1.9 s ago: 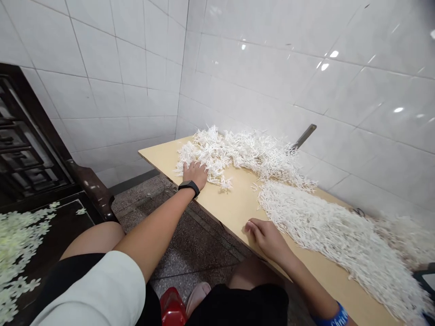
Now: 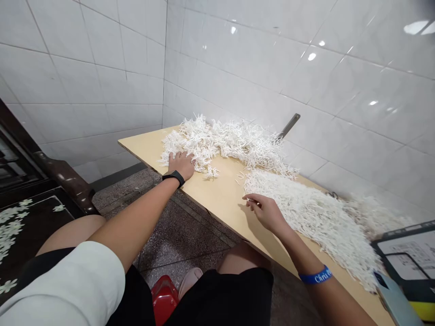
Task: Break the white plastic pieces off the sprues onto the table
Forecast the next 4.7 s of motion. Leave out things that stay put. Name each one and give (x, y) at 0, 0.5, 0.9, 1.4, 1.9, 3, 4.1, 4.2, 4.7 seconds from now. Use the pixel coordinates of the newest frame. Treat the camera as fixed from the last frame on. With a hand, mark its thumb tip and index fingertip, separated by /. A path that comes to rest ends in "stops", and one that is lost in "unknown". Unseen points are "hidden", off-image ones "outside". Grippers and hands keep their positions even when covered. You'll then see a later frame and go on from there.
right hand: (253, 201)/(243, 199) (221, 179)/(220, 171) (219, 186)/(223, 195) (243, 179)/(236, 167) (243, 183)/(243, 189) (242, 195)/(233, 185) (230, 181)/(225, 183) (241, 182)/(235, 183) (254, 181)/(245, 171)

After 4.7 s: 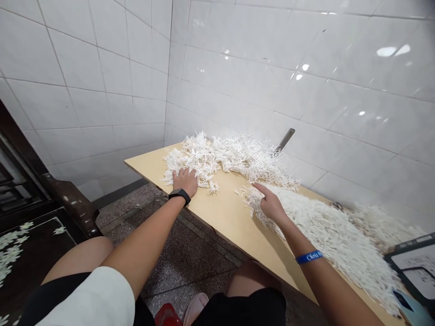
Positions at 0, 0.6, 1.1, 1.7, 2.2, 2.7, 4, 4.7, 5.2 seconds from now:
right hand: (257, 196)/(248, 186) (214, 193)/(219, 199) (246, 203)/(238, 205) (247, 192)/(238, 186) (217, 190)/(219, 196) (224, 200)/(226, 209) (239, 208)/(241, 219) (210, 192)/(216, 188) (216, 184)/(213, 183)

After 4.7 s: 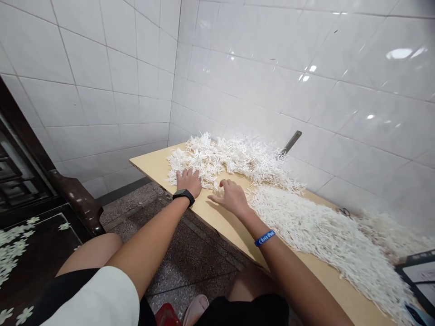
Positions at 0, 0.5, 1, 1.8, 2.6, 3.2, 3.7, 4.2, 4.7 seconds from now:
right hand: (214, 194)/(220, 190) (220, 186)/(216, 184) (218, 195)/(214, 187) (219, 194)/(217, 189) (223, 182)/(219, 183) (250, 179)/(245, 177) (225, 191)/(216, 187) (218, 192)/(215, 194) (223, 181)/(218, 192)

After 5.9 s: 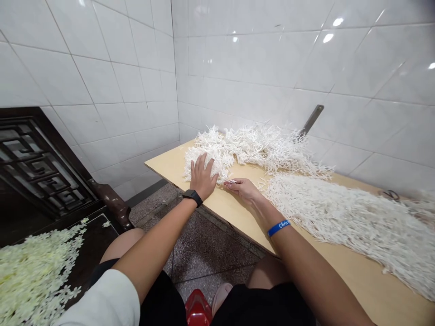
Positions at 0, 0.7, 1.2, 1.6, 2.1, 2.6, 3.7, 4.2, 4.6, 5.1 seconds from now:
tangled bunch of white plastic sprues: (207, 164) (206, 166) (207, 162) (213, 169) (214, 171) (206, 168) stops
left hand: (216, 174)/(213, 161) (231, 174)/(236, 167) (234, 172)/(233, 176) (235, 138)/(237, 143) (252, 165)/(253, 166) (238, 175)/(237, 171) (233, 182)/(234, 183) (233, 180)/(234, 186) (234, 179)/(235, 184) (239, 177)/(239, 182)
right hand: (225, 187)/(226, 183) (231, 180)/(230, 184) (231, 177)/(231, 185) (231, 178)/(231, 186) (239, 178)/(235, 178) (234, 179)/(236, 173) (233, 183)/(230, 181) (232, 182)/(231, 183) (232, 182)/(232, 182) (231, 179)/(232, 187)

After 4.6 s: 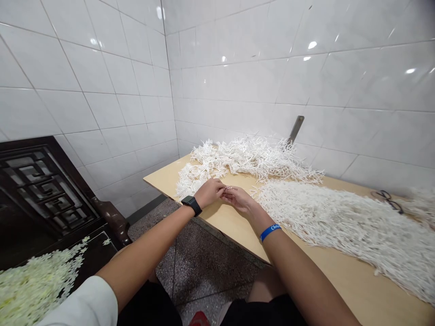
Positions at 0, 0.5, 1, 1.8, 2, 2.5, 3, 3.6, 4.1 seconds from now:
tangled bunch of white plastic sprues: (195, 181) (196, 182) (198, 187) (202, 186) (200, 188) (198, 189) stops
left hand: (224, 189)/(226, 194) (227, 187)/(228, 192) (228, 181)/(230, 188) (236, 182)/(228, 189) (235, 182)/(230, 190) (235, 186)/(236, 191) (229, 187)/(230, 187) (226, 186)/(224, 191) (229, 187)/(225, 189)

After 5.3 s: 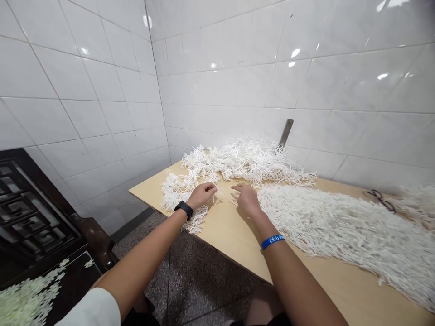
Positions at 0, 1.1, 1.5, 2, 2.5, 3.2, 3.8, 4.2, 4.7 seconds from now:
tangled bunch of white plastic sprues: (185, 196) (184, 194) (184, 195) (182, 197) (183, 194) (190, 198) (196, 169) (198, 173) (195, 178)
left hand: (217, 189)/(215, 194) (215, 191)/(214, 198) (216, 191)/(214, 197) (216, 194)/(215, 198) (217, 191)/(219, 195) (209, 190)/(209, 180) (189, 171)/(199, 157) (193, 168)/(202, 169) (185, 169)/(193, 168)
right hand: (235, 195)/(229, 189) (218, 196)/(222, 205) (223, 196)/(220, 199) (232, 203)/(230, 206) (250, 200)/(240, 188) (217, 165)/(215, 168) (239, 173)/(235, 175) (211, 183)/(218, 183) (202, 201)/(203, 211)

